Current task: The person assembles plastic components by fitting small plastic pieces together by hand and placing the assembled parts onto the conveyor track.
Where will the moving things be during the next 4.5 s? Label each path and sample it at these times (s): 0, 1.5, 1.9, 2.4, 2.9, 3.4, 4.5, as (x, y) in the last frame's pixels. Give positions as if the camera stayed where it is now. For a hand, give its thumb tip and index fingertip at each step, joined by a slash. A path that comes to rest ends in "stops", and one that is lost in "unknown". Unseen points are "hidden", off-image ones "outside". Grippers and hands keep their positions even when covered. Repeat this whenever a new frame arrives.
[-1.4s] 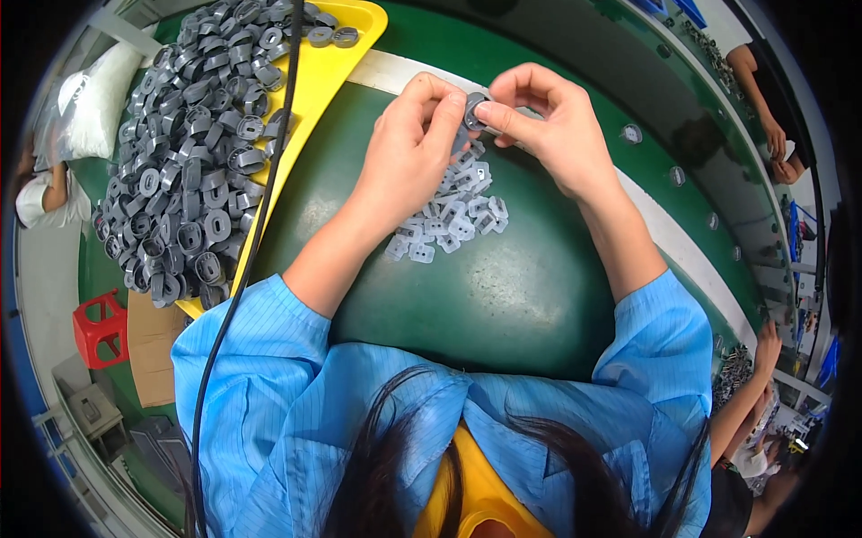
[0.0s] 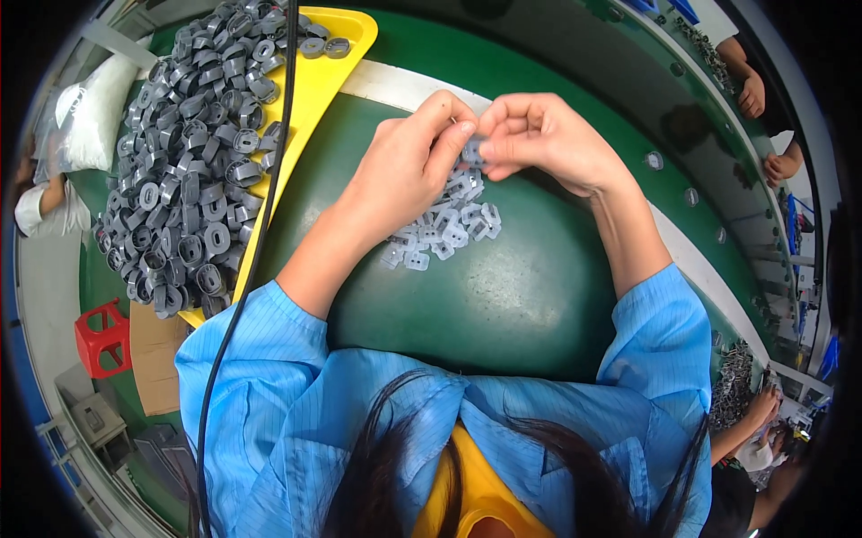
gray plastic housing: (473, 151) (671, 184) stops
gray plastic housing: hidden (435, 105) (461, 131) (460, 144) (455, 127) (472, 144) (562, 70)
small pale plastic insert: hidden (458, 145) (459, 124) (451, 125) (444, 125) (463, 147) hidden
left hand: (470, 125)/(463, 123) (411, 84)/(436, 81) (474, 143)/(468, 110) (456, 174)/(462, 136) (459, 132)/(436, 105) (476, 164)/(468, 128) (333, 53)/(333, 25)
right hand: (482, 144)/(476, 138) (472, 154)/(466, 139) (470, 129)/(469, 116) (466, 156)/(463, 142) (451, 126)/(444, 118) (475, 143)/(466, 143) (565, 66)/(574, 45)

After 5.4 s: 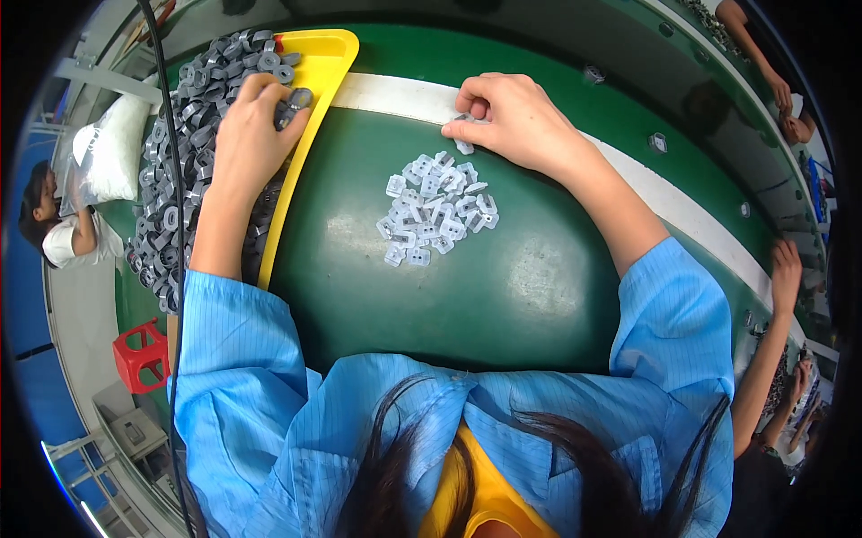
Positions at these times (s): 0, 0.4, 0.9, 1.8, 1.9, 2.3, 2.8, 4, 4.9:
gray plastic housing: (300, 98) (429, 119) (428, 121) (458, 112) (464, 101) (648, 131) stops
gray plastic housing: (284, 116) (408, 139) (422, 142) (429, 119) (436, 117) (413, 113) (438, 110) stops
gray plastic housing: hidden hidden hidden (398, 142) (404, 138) (427, 122) stops
small pale plastic insert: (466, 122) (462, 91) (448, 122) (467, 109) (472, 98) hidden hidden hidden hidden
small pale plastic insert: (465, 145) (465, 145) (465, 145) (465, 145) (465, 145) (465, 145) (440, 101) (416, 117) (421, 118)
left hand: (297, 111)/(284, 96) (425, 136)/(410, 111) (436, 143)/(420, 119) (439, 132)/(439, 94) (443, 135)/(442, 98) (421, 128)/(412, 96) (450, 123)/(427, 100) (439, 121)/(417, 100) (442, 121)/(420, 102)
right hand: (461, 128)/(471, 114) (463, 101)/(467, 100) (449, 129)/(457, 120) (464, 112)/(453, 97) (470, 97)/(457, 85) (477, 112)/(480, 103) (453, 101)/(459, 97) (443, 132)/(447, 118) (444, 131)/(443, 118)

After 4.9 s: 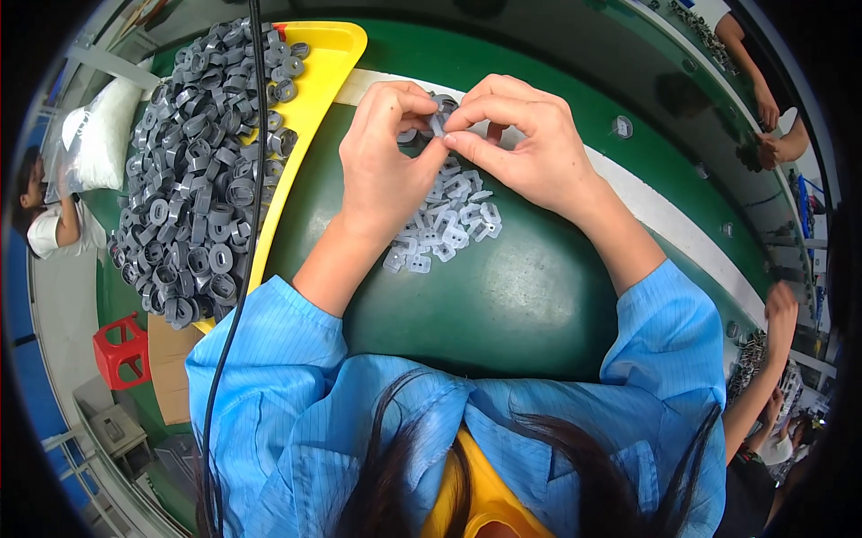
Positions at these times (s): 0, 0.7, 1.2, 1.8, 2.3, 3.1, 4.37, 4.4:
gray plastic housing: (443, 112) (440, 111) (448, 117) (454, 124) (452, 122) (485, 115) (573, 83) (573, 83)
gray plastic housing: (437, 127) (437, 127) (437, 127) (437, 127) (437, 127) (437, 127) (422, 104) (424, 106)
small pale plastic insert: (438, 124) (435, 123) (447, 116) (452, 125) (452, 126) (482, 114) hidden hidden
left hand: (449, 127)/(429, 107) (447, 128)/(428, 107) (467, 131)/(438, 111) (460, 139)/(445, 109) (462, 137)/(443, 109) (477, 140)/(478, 94) (434, 124)/(419, 92) (435, 127)/(420, 93)
right hand: (453, 138)/(453, 125) (454, 133)/(453, 119) (462, 120)/(458, 100) (458, 127)/(460, 115) (470, 114)/(473, 101) (490, 110)/(472, 93) (492, 162)/(465, 138) (494, 161)/(466, 138)

